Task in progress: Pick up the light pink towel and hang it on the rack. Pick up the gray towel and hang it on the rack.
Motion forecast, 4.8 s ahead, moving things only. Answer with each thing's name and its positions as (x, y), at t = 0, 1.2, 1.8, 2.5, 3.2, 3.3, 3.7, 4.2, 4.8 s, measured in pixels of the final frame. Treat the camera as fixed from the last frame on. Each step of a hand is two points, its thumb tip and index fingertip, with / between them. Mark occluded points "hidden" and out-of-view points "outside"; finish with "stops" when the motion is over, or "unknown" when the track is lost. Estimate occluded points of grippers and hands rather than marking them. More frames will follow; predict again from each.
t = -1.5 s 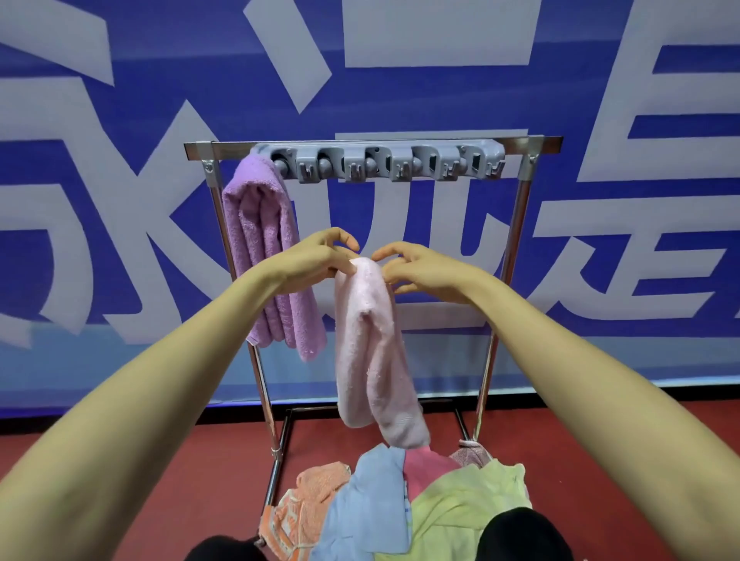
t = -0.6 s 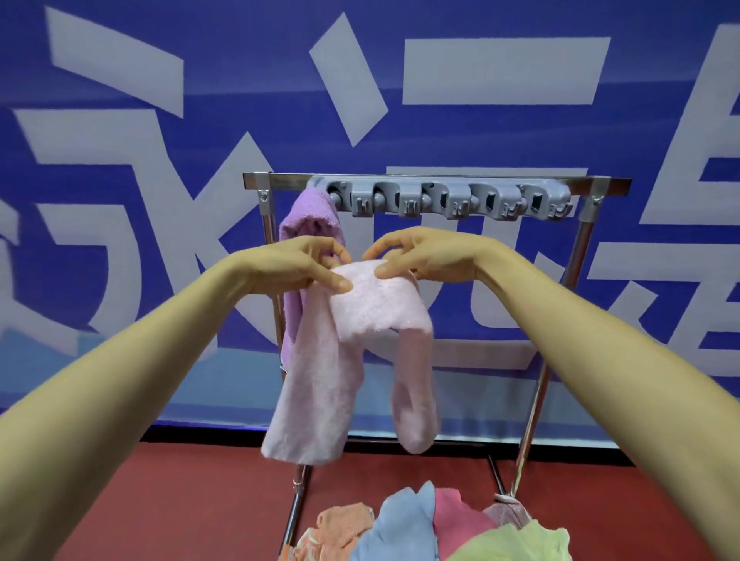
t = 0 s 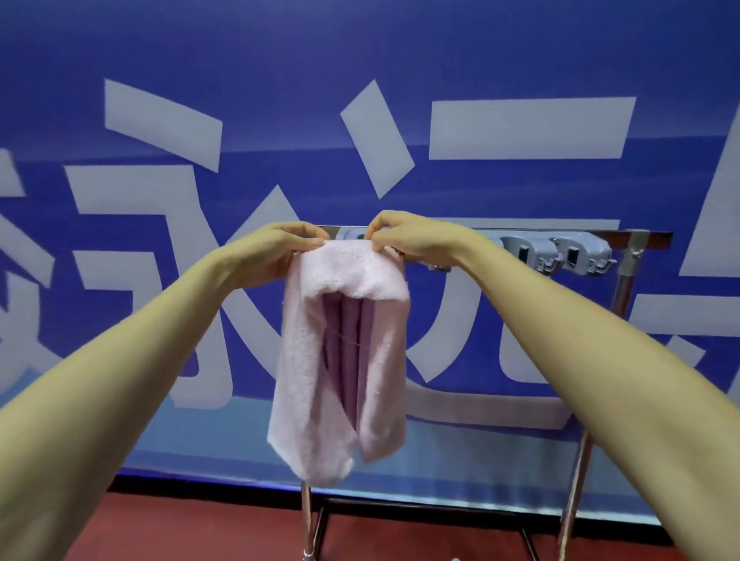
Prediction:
light pink towel: (347, 275) (379, 346) (383, 369) (374, 389) (369, 330) (372, 330) (378, 418) stops
left hand: (324, 247)/(330, 247) (315, 247)/(324, 255) (317, 266)/(322, 262) (338, 302)/(324, 263) (331, 403)/(313, 361) (337, 429)/(316, 384) outside/(392, 516) outside outside
right hand: (375, 246)/(368, 245) (369, 242)/(374, 235) (353, 271)/(363, 275) (348, 319)/(370, 273) (358, 396)/(385, 342) (375, 415)/(401, 361) (465, 558)/(461, 509) outside outside

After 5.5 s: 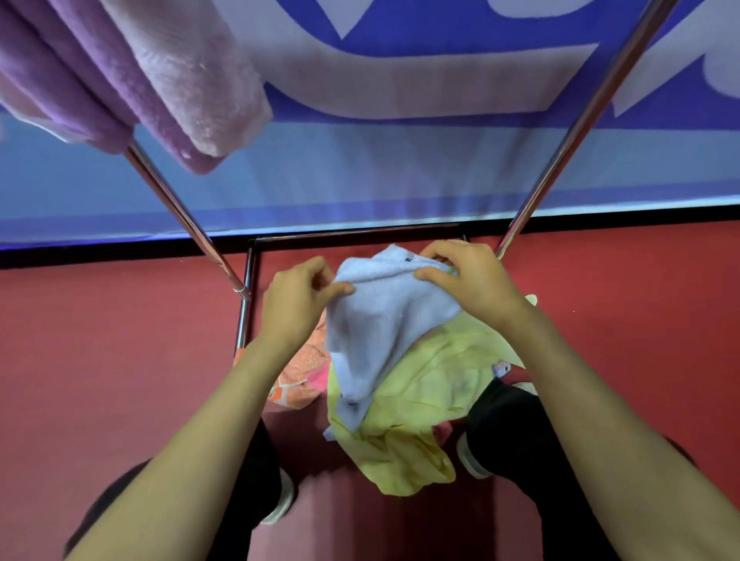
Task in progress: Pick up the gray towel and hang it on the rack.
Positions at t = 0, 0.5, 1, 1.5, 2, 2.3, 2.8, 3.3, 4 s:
left hand: (355, 285)/(325, 292) (378, 275)/(375, 243) (385, 265)/(379, 266) (364, 285)/(354, 285) (376, 264)/(378, 265) (371, 276)/(364, 283) (343, 260)/(347, 271) (336, 260)/(342, 255) (372, 267)/(373, 256)
right hand: (416, 270)/(419, 269) (399, 271)/(391, 269) (390, 269)/(390, 263) (443, 204)/(443, 203) (389, 279)/(376, 266) (405, 257)/(402, 251) (445, 236)/(435, 229) (446, 245)/(437, 244) (383, 270)/(380, 262)

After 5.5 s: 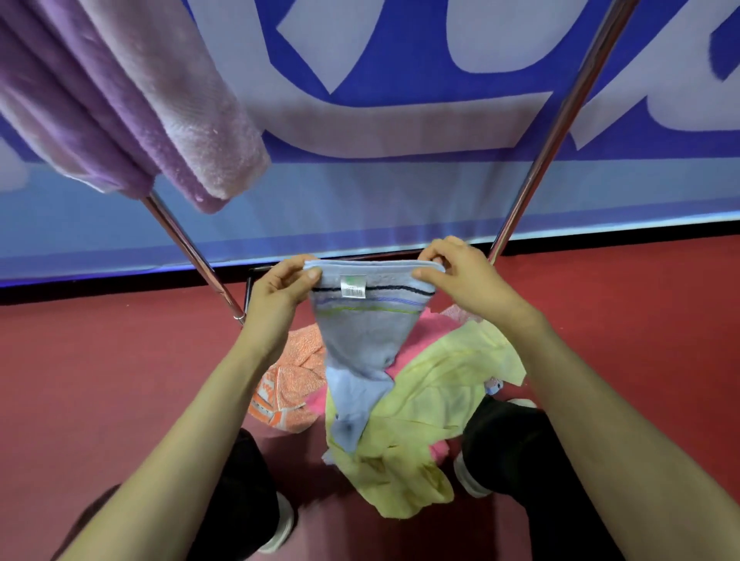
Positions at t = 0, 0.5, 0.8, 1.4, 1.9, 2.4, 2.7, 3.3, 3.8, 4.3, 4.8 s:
blue-gray striped towel: (364, 341) (365, 339) hidden hidden hidden (297, 52) hidden (398, 81) (363, 175) (463, 188) (450, 162)
left hand: (315, 274)/(317, 262) outside unknown
right hand: (414, 271)/(418, 267) outside unknown

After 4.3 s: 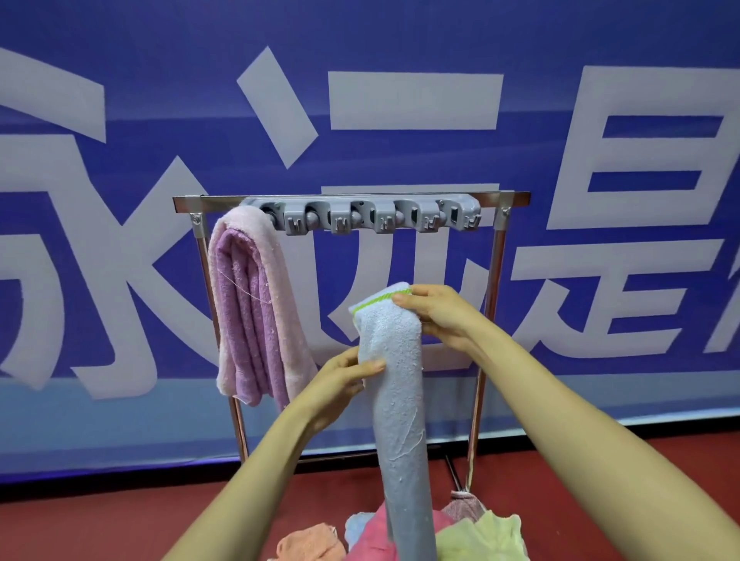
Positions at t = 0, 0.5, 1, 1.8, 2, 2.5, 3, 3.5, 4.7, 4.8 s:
blue-gray striped towel: (399, 411) (394, 404) (372, 410) (398, 387) (402, 391) (362, 399) (373, 390) (357, 412) (361, 385) (361, 379)
left hand: (386, 366)/(391, 352) (391, 385)/(382, 367) (373, 313)/(359, 307) (359, 311)/(351, 305) (382, 336)/(355, 307) (355, 301)/(357, 290) (343, 323)/(335, 282) (347, 332)/(354, 303) (339, 298)/(337, 280) (339, 293)/(337, 275)
right hand: (392, 299)/(385, 300) (400, 279)/(393, 281) (392, 309)/(390, 323) (391, 286)/(401, 278) (406, 282)/(411, 278) (406, 317)/(400, 305) (384, 306)/(381, 290) (389, 327)/(387, 311) (349, 290)/(347, 293) (353, 284)/(350, 284)

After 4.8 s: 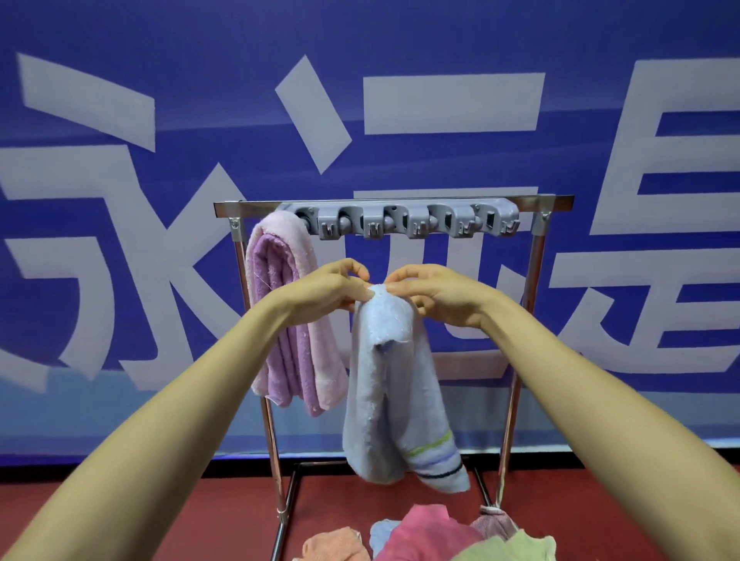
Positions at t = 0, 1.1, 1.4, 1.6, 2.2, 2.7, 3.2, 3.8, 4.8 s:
blue-gray striped towel: (393, 387) (385, 311) (399, 303) (391, 296) (346, 307) (345, 320) (344, 319) (344, 317) (347, 310)
left hand: (373, 299)/(371, 282) (372, 218)/(384, 205) (384, 218)/(394, 207) (360, 217)/(370, 206) (316, 210)/(318, 195) (319, 211)/(318, 207) (315, 210)/(318, 209) (300, 291)/(299, 293) (331, 366)/(321, 374)
right hand: (387, 290)/(383, 290) (395, 193)/(383, 191) (401, 196)/(392, 195) (381, 207)/(374, 205) (337, 215)/(338, 213) (337, 227)/(343, 223) (349, 230)/(346, 228) (354, 259)/(355, 265) (369, 322)/(378, 326)

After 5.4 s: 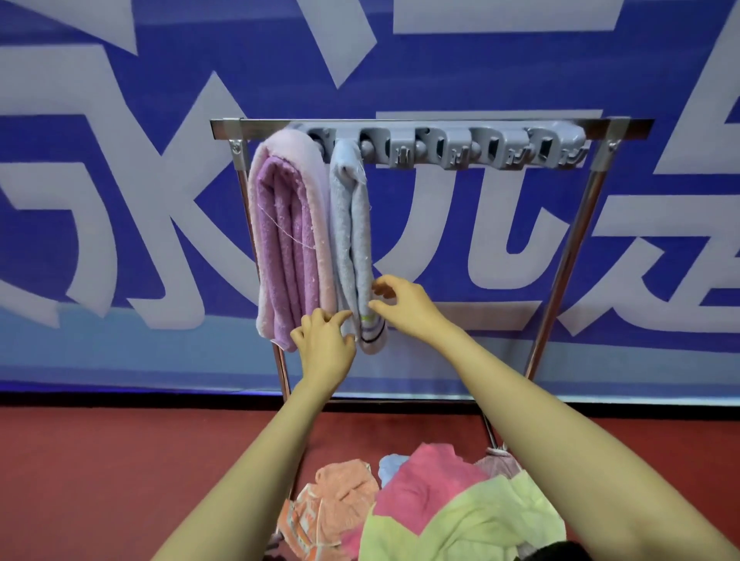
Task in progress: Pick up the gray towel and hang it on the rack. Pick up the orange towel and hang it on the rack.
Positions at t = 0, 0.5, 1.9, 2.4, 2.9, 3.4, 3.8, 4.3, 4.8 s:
blue-gray striped towel: (353, 243) (366, 324) stops
orange patterned towel: (330, 507) (330, 507) (337, 494) (363, 483) (396, 454) (389, 438) (410, 427) (404, 443) (413, 434)
left hand: (348, 331)/(347, 308) (384, 431)/(382, 405) (342, 519)/(347, 504) (373, 472)/(370, 474) (378, 421)/(381, 422) (364, 420)/(368, 413) (429, 453)/(420, 449) (410, 434)/(414, 435) (395, 454)/(387, 456)
right hand: (372, 303)/(372, 290) (424, 411)/(422, 395) (396, 518)/(389, 501) (385, 491)/(382, 470) (405, 461)/(405, 453) (417, 453)/(417, 435) (420, 423)/(424, 416) (417, 432)/(412, 413) (455, 391)/(461, 392)

